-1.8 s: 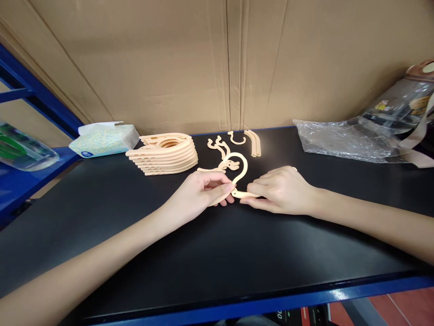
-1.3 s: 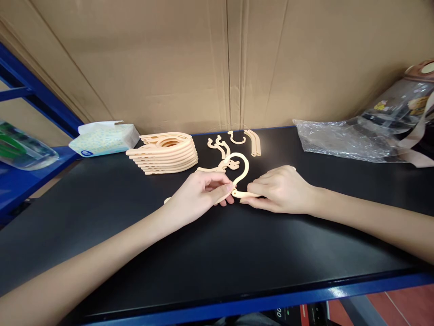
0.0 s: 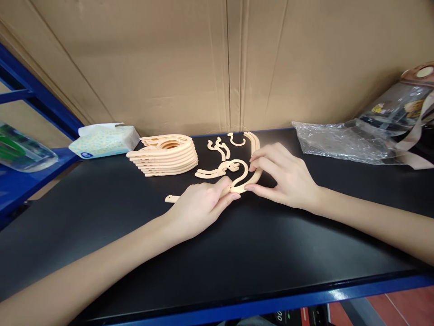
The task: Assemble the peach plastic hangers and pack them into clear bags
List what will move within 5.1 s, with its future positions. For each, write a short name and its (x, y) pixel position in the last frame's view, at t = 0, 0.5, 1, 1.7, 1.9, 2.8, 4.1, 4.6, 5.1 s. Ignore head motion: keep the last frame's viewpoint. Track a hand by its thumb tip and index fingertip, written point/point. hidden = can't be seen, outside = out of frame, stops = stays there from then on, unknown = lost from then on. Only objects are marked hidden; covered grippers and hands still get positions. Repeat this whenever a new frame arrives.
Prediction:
peach folding hanger: (235, 187) (235, 187) (236, 189) (244, 188) (245, 190) (245, 187) (254, 180) (255, 173) (255, 177)
left hand: (237, 194)/(222, 201) (237, 194)/(223, 201) (235, 196)/(222, 203) (244, 214)/(232, 208) (241, 208)/(230, 203) (237, 199)/(234, 198) (237, 194)/(234, 193) (217, 172)/(220, 172) (221, 178)/(225, 174)
right hand: (246, 186)/(253, 174) (259, 170)/(264, 184) (255, 175)/(255, 180) (250, 179)/(250, 183) (253, 177)/(245, 178) (258, 177)/(240, 181) (249, 194)/(252, 197) (252, 189)/(252, 193) (248, 193)/(245, 192)

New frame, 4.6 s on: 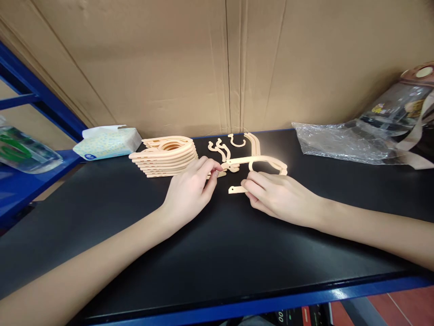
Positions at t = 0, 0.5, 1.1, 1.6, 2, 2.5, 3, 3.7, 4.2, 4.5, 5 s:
small curved peach hanger clip: (218, 175) (220, 176) (222, 178) (221, 180) (218, 187) (218, 185) (220, 188) (221, 192) (223, 194) (224, 197) (225, 201)
left hand: (217, 173)/(220, 173) (222, 179)/(225, 174) (218, 180)/(217, 182) (218, 183)/(222, 184) (232, 185)/(221, 186) (228, 182)/(219, 193) (230, 185)/(220, 198) (237, 198)/(217, 202) (236, 197)/(219, 204) (233, 200)/(218, 202) (231, 201)/(219, 201)
right hand: (252, 189)/(252, 194) (248, 194)/(245, 193) (249, 190)/(249, 190) (245, 192)/(248, 191) (245, 193)/(247, 191) (247, 189)/(250, 191) (246, 190)/(246, 190) (245, 193)/(248, 192) (246, 195)/(245, 194) (246, 197)/(243, 197) (246, 200)/(243, 201)

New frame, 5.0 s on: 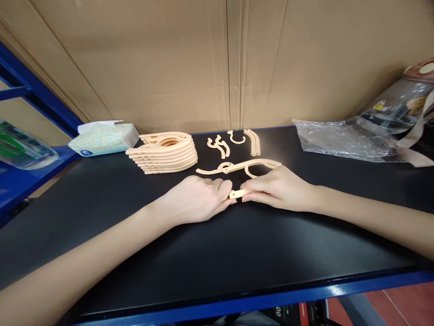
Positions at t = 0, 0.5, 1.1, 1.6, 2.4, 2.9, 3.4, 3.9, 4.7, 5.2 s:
small curved peach hanger clip: (224, 198) (223, 198) (222, 201) (222, 202) (222, 202) (221, 204) (220, 206) (210, 179) (233, 173) (232, 177)
left hand: (230, 198)/(218, 198) (230, 199)/(216, 199) (230, 199)/(216, 202) (230, 199)/(216, 203) (234, 199)/(224, 203) (234, 197)/(222, 202) (236, 214)/(225, 208) (221, 199)/(228, 203) (230, 185)/(235, 172) (230, 184)/(234, 174)
right hand: (245, 197)/(242, 198) (244, 196)/(248, 196) (243, 197)/(251, 196) (243, 197)/(250, 196) (245, 195)/(244, 187) (250, 166)/(246, 168) (248, 170)/(246, 175) (259, 165)/(250, 170) stops

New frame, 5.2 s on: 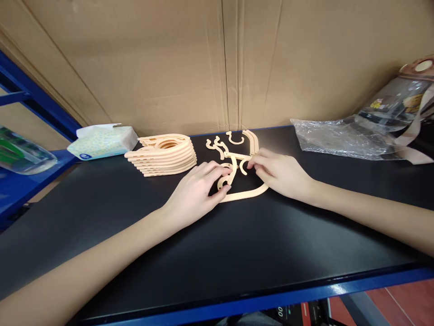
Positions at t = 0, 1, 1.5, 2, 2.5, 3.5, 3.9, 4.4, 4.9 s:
peach folding hanger: (245, 177) (247, 177) (247, 177) (247, 177) (247, 176) (239, 175) (237, 178) (233, 196) (224, 198)
small curved peach hanger clip: (231, 178) (238, 190) (242, 192) (245, 193) (243, 197) (229, 183) (229, 179) (226, 186) (224, 185)
left hand: (230, 185)/(233, 176) (226, 191)/(240, 190) (227, 189)/(241, 194) (228, 191)/(243, 196) (232, 193)/(244, 190) (232, 190)/(234, 173) (230, 187)/(224, 176) (232, 188)/(224, 172) (222, 191)/(228, 179)
right hand: (260, 166)/(250, 170) (255, 167)/(249, 167) (253, 168)/(248, 167) (253, 168)/(247, 167) (253, 168)/(248, 167) (248, 178)/(246, 175) (245, 187)/(241, 178) (245, 216)/(243, 197) (242, 198)/(243, 186)

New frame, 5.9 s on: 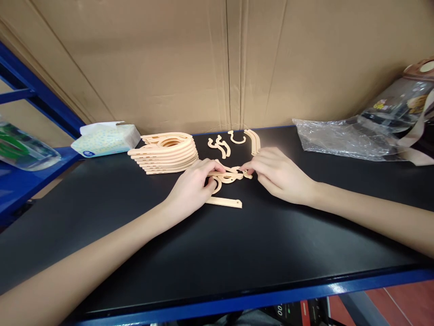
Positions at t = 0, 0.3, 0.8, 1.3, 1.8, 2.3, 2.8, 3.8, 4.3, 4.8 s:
peach folding hanger: (214, 188) (214, 188) (215, 190) (216, 189) (217, 189) (214, 182) (215, 182) (216, 181) stops
small curved peach hanger clip: (232, 169) (236, 170) (243, 174) (247, 181) (253, 187) (254, 184) (255, 182) (256, 171) (254, 174) (255, 175)
left hand: (212, 179)/(225, 175) (209, 178)/(223, 175) (216, 183)/(224, 177) (213, 176)/(223, 171) (235, 207)/(241, 191) (233, 187)/(226, 190) (233, 189)/(222, 194) (234, 186)/(226, 192) (234, 185)/(227, 191) (234, 186)/(233, 189)
right hand: (259, 173)/(244, 177) (259, 174)/(244, 182) (255, 178)/(252, 182) (252, 190)/(254, 191) (253, 183)/(259, 190) (248, 187)/(255, 187) (251, 184)/(253, 187) (247, 173)/(249, 171) (248, 174)/(253, 181) (244, 183)/(250, 179)

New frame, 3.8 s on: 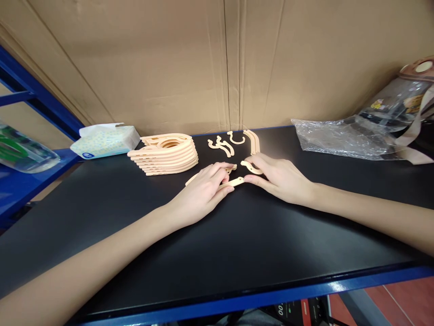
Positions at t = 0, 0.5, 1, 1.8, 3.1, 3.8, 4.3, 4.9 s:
small curved peach hanger clip: (256, 171) (253, 174) (254, 175) (254, 177) (255, 179) (255, 180) (256, 182) (259, 184)
left hand: (234, 187)/(226, 193) (234, 185)/(227, 191) (234, 186)/(232, 189) (234, 186)/(233, 191) (235, 187)/(241, 184) (235, 188)/(237, 192) stops
right hand: (246, 174)/(248, 171) (248, 174)/(252, 181) (244, 183)/(250, 179) (245, 182)/(254, 186) (247, 181)/(257, 181) (248, 182)/(255, 183) (249, 183)/(257, 183) (249, 186)/(259, 183)

